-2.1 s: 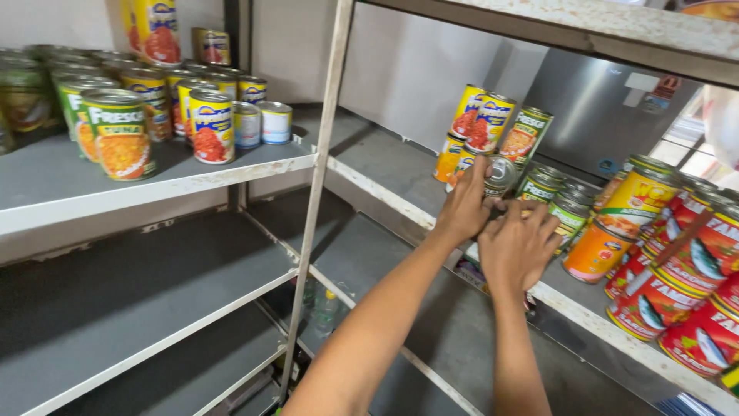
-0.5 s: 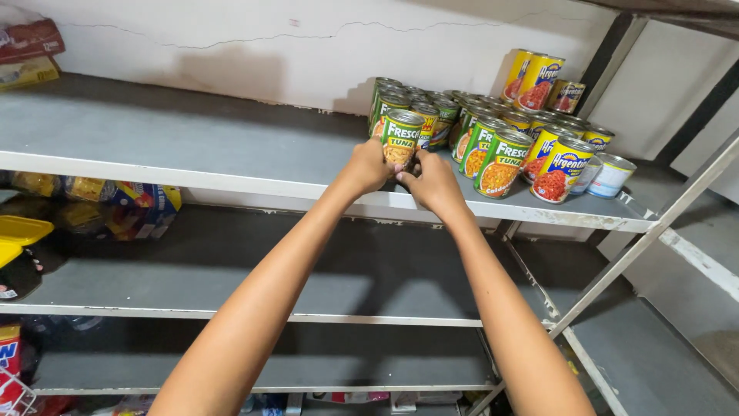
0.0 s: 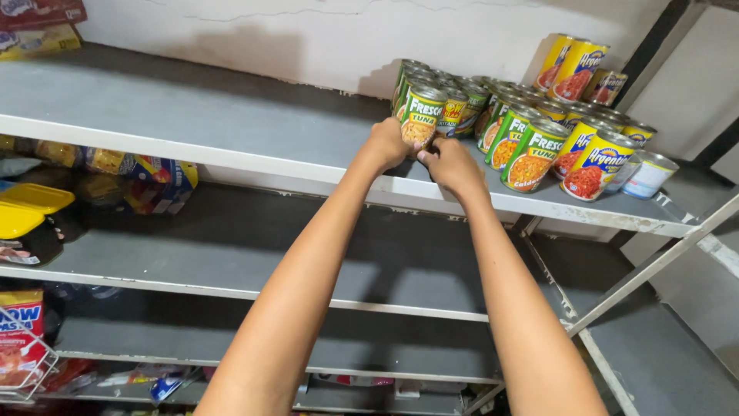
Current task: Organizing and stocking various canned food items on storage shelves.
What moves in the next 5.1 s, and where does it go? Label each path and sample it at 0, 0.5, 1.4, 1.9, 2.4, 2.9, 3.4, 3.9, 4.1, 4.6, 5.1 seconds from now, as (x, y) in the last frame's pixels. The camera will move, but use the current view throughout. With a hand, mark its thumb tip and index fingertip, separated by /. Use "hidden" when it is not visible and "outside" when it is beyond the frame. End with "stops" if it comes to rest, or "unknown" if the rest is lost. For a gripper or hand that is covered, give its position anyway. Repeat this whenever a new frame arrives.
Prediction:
green Fresca tuna can: (421, 116) (434, 126) stops
yellow Wow Ulam afritada can: hidden hidden hidden hidden hidden hidden outside outside (712, 221) (499, 154) (488, 160)
left hand: (421, 147)/(405, 133) (432, 201)/(429, 181) (494, 273)/(495, 270) outside unknown
right hand: (419, 152)/(431, 149) (450, 189)/(456, 182) (586, 302)/(584, 275) unknown

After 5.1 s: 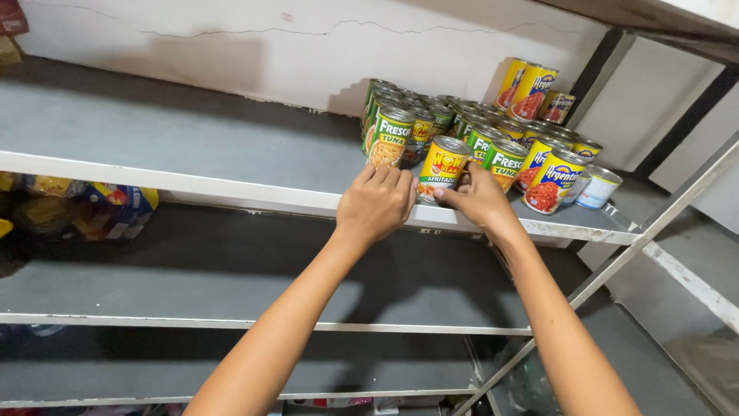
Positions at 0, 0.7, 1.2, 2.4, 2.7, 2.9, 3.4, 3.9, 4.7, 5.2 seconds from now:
yellow Wow Ulam afritada can: (442, 169) (427, 149) (427, 139) stops
yellow-orange Wow Ulam mechado can: outside outside outside outside outside outside outside outside (712, 329) (531, 212)
left hand: (415, 185)/(400, 190) (408, 180)/(401, 165) (416, 198)/(412, 178) outside outside outside outside outside (710, 374)/(676, 336) (531, 250)/(506, 218)
right hand: (436, 191)/(444, 173) (424, 173)/(427, 165) (450, 185)/(447, 192) outside outside outside outside outside (717, 316)/(706, 300) (505, 233)/(501, 217)

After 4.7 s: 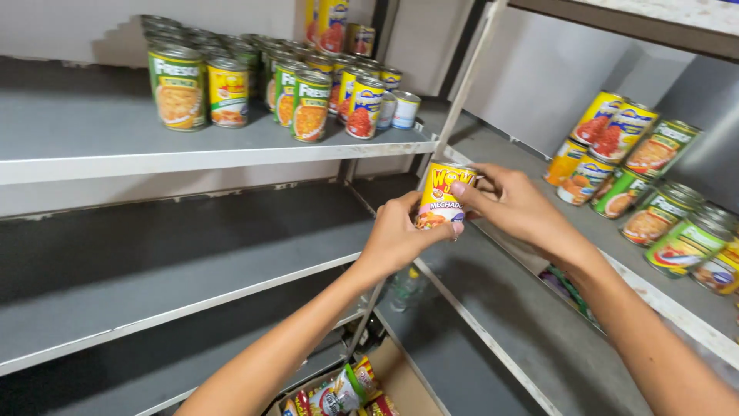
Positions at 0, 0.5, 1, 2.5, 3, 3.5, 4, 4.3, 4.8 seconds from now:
yellow-orange Wow Ulam mechado can: (445, 196) (316, 139) (250, 97) (235, 104) stops
light green Fresca sardines can: (687, 243) (687, 243) (687, 243) (687, 243) (687, 243) (687, 243) (708, 216) (674, 230) (659, 209)
left hand: (458, 230)/(443, 212) (326, 175)/(305, 153) (227, 142)/(203, 136) (226, 140)/(206, 126) (383, 221)/(395, 193) (587, 223)/(598, 208) (628, 214)/(621, 200) (643, 236)/(648, 210) (629, 238)/(627, 189)
right hand: (454, 188)/(456, 180) (301, 165)/(302, 153) (233, 115)/(246, 102) (250, 175)/(256, 139) (390, 230)/(395, 204) (632, 216)/(629, 206) (656, 227)/(702, 204) (665, 230)/(702, 215) (633, 212)/(678, 197)

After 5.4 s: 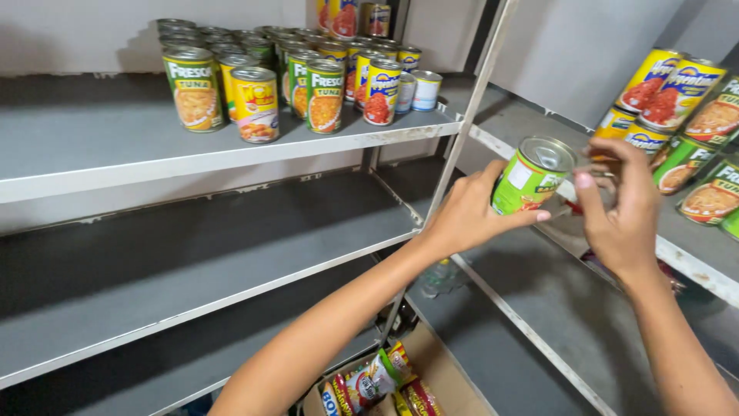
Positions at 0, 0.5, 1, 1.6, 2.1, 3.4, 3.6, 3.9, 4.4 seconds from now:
light green Fresca sardines can: (531, 177) (336, 136) (275, 99) (277, 107) (259, 77) (267, 76) stops
left hand: (546, 219)/(516, 168) (349, 171)/(324, 139) (261, 128)/(238, 66) (261, 128)/(235, 69) (260, 125)/(235, 69) (263, 130)/(249, 86) (280, 153)/(277, 126) (286, 161)/(287, 120) (474, 203)/(483, 186)
right hand: (580, 177)/(595, 149) (329, 141)/(344, 92) (271, 115)/(287, 71) (281, 132)/(286, 90) (277, 112)/(270, 73) (287, 128)/(285, 127) (291, 171)/(288, 137) (301, 174)/(295, 130) (513, 187)/(514, 183)

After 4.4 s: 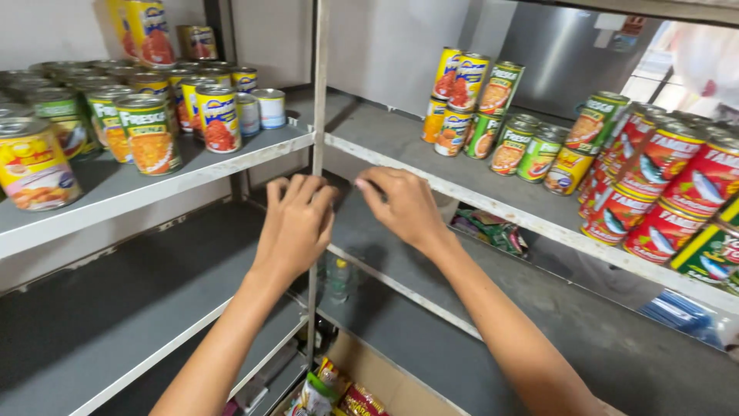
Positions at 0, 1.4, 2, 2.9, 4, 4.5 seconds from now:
green Fresca tuna can: (513, 147) (513, 147) (517, 143) (398, 134) outside outside
left hand: (328, 210)/(332, 193) (541, 135)/(531, 103) (520, 169)/(494, 142) (412, 160)/(377, 125) outside outside
right hand: (357, 187)/(359, 183) (508, 185)/(532, 161) (512, 184)/(521, 165) (501, 185)/(498, 172) outside outside

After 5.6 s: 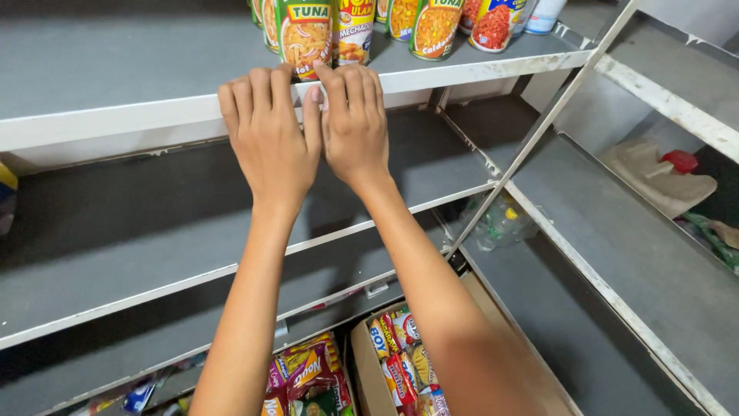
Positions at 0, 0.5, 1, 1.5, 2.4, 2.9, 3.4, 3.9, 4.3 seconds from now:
left hand: (314, 94)/(289, 75) (310, 112)/(300, 96) (416, 143)/(419, 134) outside outside outside outside (706, 111)/(690, 77) (514, 21)/outside
right hand: (323, 104)/(323, 66) (334, 107)/(334, 68) (554, 130)/(579, 69) outside outside outside unknown

